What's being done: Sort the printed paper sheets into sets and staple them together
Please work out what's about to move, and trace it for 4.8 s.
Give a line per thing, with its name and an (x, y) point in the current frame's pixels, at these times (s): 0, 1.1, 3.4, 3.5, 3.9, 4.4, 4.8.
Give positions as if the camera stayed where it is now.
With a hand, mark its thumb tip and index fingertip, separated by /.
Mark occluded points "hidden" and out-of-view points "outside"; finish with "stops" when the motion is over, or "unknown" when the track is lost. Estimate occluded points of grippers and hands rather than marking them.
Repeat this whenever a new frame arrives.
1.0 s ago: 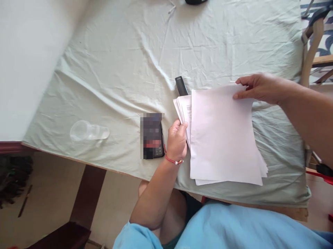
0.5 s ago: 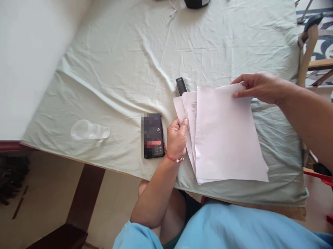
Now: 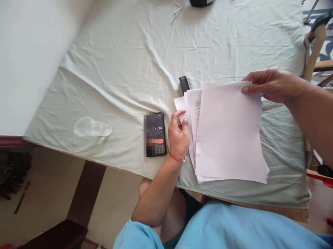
blank white paper sheet: (231, 131) hidden (223, 127) (225, 126) (224, 127) (224, 125) (229, 130)
left hand: (188, 117)/(185, 111) (187, 116)/(185, 116) (190, 114)/(188, 117) (190, 115)/(188, 116) (188, 117)/(179, 111) (187, 120)/(190, 116) (189, 122)/(193, 119)

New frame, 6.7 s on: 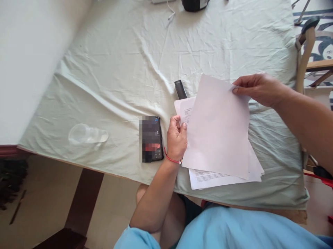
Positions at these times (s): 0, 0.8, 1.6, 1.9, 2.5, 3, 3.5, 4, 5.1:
blank white paper sheet: (219, 127) (280, 115) (226, 133) (225, 136) (225, 113) (236, 122) (233, 121) (229, 127) (233, 129)
left hand: (188, 121)/(183, 118) (186, 120)/(186, 118) (190, 121)/(182, 118) (190, 120)/(180, 119) (186, 120)/(184, 118) (188, 119)/(185, 119) (190, 120)/(185, 118) (193, 120)/(185, 117) (181, 120)/(186, 118)
right hand: (231, 92)/(230, 91) (252, 76)/(249, 81) (231, 94)/(232, 93) (232, 100)/(229, 94) (241, 87)/(239, 84) (240, 89)/(242, 82) (238, 90)/(238, 88) (232, 95)/(233, 91) (234, 92)/(235, 87)

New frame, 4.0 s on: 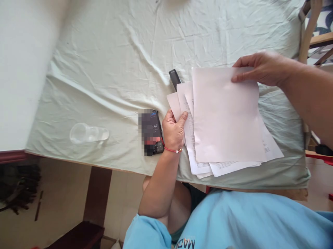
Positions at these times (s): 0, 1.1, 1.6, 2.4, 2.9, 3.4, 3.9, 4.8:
blank white paper sheet: (228, 114) (232, 116) (236, 119) (235, 112) (234, 115) (231, 117) (227, 116) (225, 115)
left hand: (190, 109)/(182, 108) (178, 110)/(183, 108) (184, 109)/(180, 112) (178, 108)/(172, 108) (177, 107)/(175, 107) (177, 106)/(176, 108) (175, 104)/(178, 110) (178, 106)/(180, 110)
right hand: (229, 80)/(230, 75) (231, 76)/(232, 71) (232, 80)/(234, 77) (236, 74)/(238, 72) (237, 75)/(237, 74) (235, 76)/(234, 76) (232, 75)/(233, 74) (232, 70)/(232, 72)

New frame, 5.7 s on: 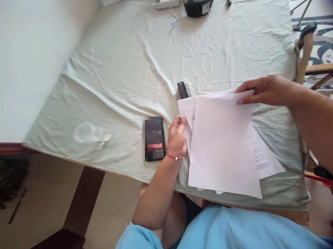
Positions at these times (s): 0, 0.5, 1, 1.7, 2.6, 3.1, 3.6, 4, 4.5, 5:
blank white paper sheet: (224, 144) (223, 139) (231, 144) (222, 143) (223, 139) (231, 133) (235, 134) (239, 136) (243, 137) (242, 134)
stack of printed paper sheets: (221, 141) (219, 140) (226, 143) (223, 143) (219, 142) (217, 142) (215, 141) (217, 140) (213, 140) (212, 140)
left hand: (189, 117)/(185, 120) (190, 117)/(186, 119) (191, 119)/(186, 119) (192, 116)/(193, 121) (190, 117)/(192, 119) stops
right hand: (238, 102)/(235, 97) (237, 97)/(235, 95) (238, 101)/(238, 97) (232, 105)/(232, 100) (238, 101)/(237, 94) (249, 85)/(250, 83) unknown

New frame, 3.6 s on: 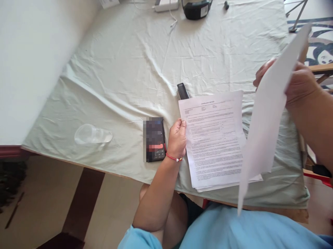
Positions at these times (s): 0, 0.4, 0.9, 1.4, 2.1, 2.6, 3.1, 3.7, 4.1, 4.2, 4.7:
blank white paper sheet: (235, 134) (238, 135) (243, 137) (241, 133) (253, 131) (222, 143) (219, 142) (222, 147) (228, 154) (230, 155) (232, 156)
stack of printed paper sheets: (215, 140) (217, 140) (214, 140) (213, 140) (213, 140) (219, 145) (219, 144) (222, 149) (228, 156) (230, 156) (232, 158)
left hand: (189, 119)/(190, 120) (190, 118)/(191, 119) (190, 118)/(190, 117) (189, 118)/(190, 119) (189, 119)/(189, 118) (192, 119)/(190, 120) (192, 118)/(193, 119) (191, 122)/(193, 124) (199, 123)/(200, 127) (200, 123)/(200, 128) (202, 124)/(202, 129)

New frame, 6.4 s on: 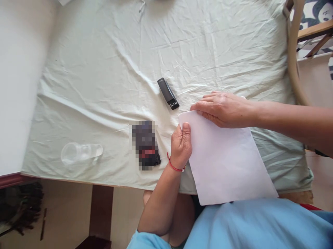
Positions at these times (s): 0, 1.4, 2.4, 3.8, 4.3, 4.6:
blank white paper sheet: (225, 154) (226, 155) (217, 135) (204, 112) (203, 108) (213, 104)
stack of printed paper sheets: (225, 155) (226, 156) (217, 135) (204, 113) (197, 112) (198, 112)
left hand: (187, 122)/(194, 128) (186, 123)/(193, 130) (183, 119)/(181, 126) (169, 116)/(171, 120) (181, 121)/(180, 120) (177, 120)/(179, 124)

